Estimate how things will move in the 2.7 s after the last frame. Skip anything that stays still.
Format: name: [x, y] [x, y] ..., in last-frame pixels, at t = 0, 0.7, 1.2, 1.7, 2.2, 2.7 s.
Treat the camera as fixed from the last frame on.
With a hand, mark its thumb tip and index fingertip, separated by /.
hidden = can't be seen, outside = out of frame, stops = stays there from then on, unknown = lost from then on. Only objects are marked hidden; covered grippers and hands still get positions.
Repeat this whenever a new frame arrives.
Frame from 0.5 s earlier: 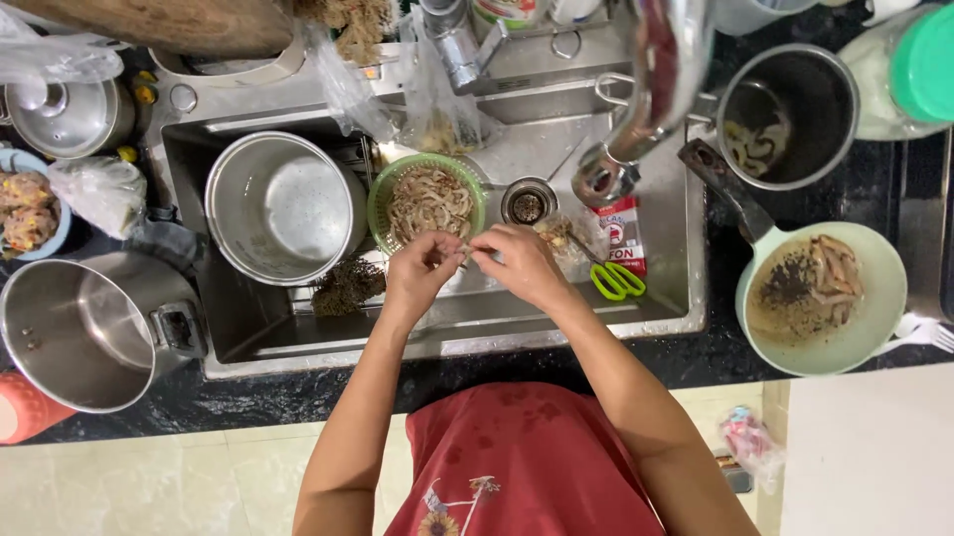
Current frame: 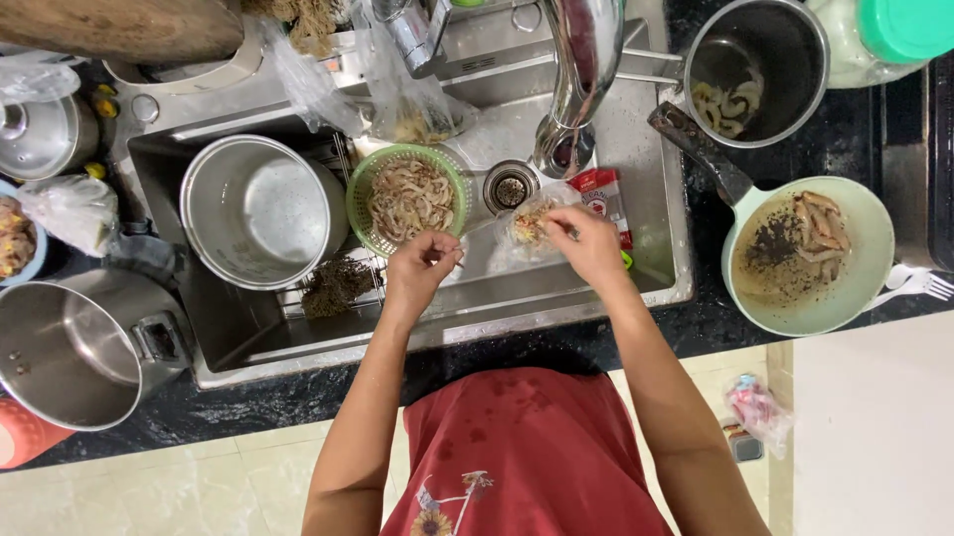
small raw shrimp: [453, 258] [485, 260] [495, 255] [485, 256] [481, 252] [496, 238]
left hand: [460, 255]/[456, 241] [485, 266]/[483, 255] [494, 262]/[492, 253] [486, 261]/[484, 250] [479, 256]/[480, 243] [503, 251]/[505, 235]
right hand: [548, 232]/[546, 217] [501, 265]/[500, 251] [508, 252]/[511, 247] [523, 244]/[525, 238] [561, 232]/[560, 229] [513, 243]/[506, 220]

